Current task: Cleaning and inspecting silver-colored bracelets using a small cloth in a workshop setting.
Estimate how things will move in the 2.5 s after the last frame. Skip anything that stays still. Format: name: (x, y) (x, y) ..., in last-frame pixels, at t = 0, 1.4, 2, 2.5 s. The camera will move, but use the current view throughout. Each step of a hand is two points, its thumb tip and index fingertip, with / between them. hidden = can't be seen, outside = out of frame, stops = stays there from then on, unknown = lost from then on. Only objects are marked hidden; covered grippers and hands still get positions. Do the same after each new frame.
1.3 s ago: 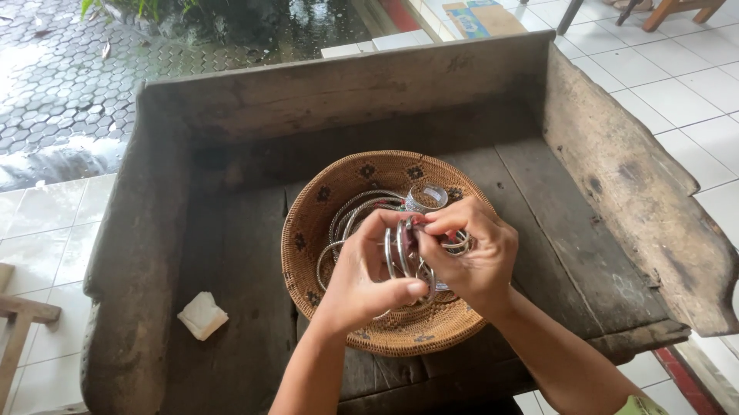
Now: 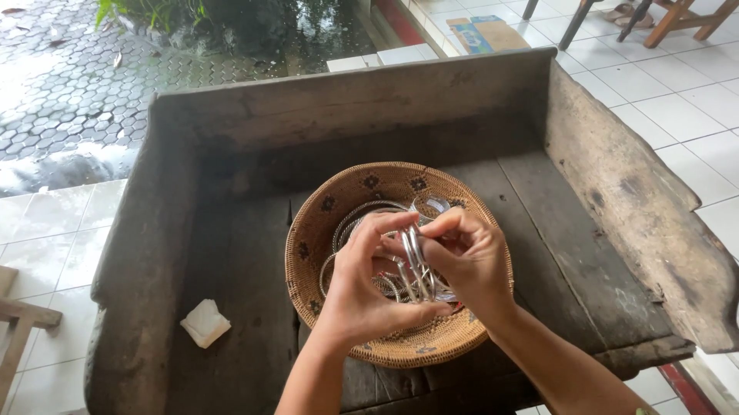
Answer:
bunch of silver bangles: (416, 263) (405, 250) (424, 270) (418, 273)
small dark reddish polishing cloth: (408, 239) (422, 233) (418, 246) hidden
left hand: (448, 310)/(416, 220) (418, 279)/(407, 203) (439, 314)/(433, 234) (425, 294)/(440, 236)
right hand: (419, 243)/(425, 240) (426, 231)/(432, 223) (401, 248)/(415, 244) (436, 250)/(443, 249)

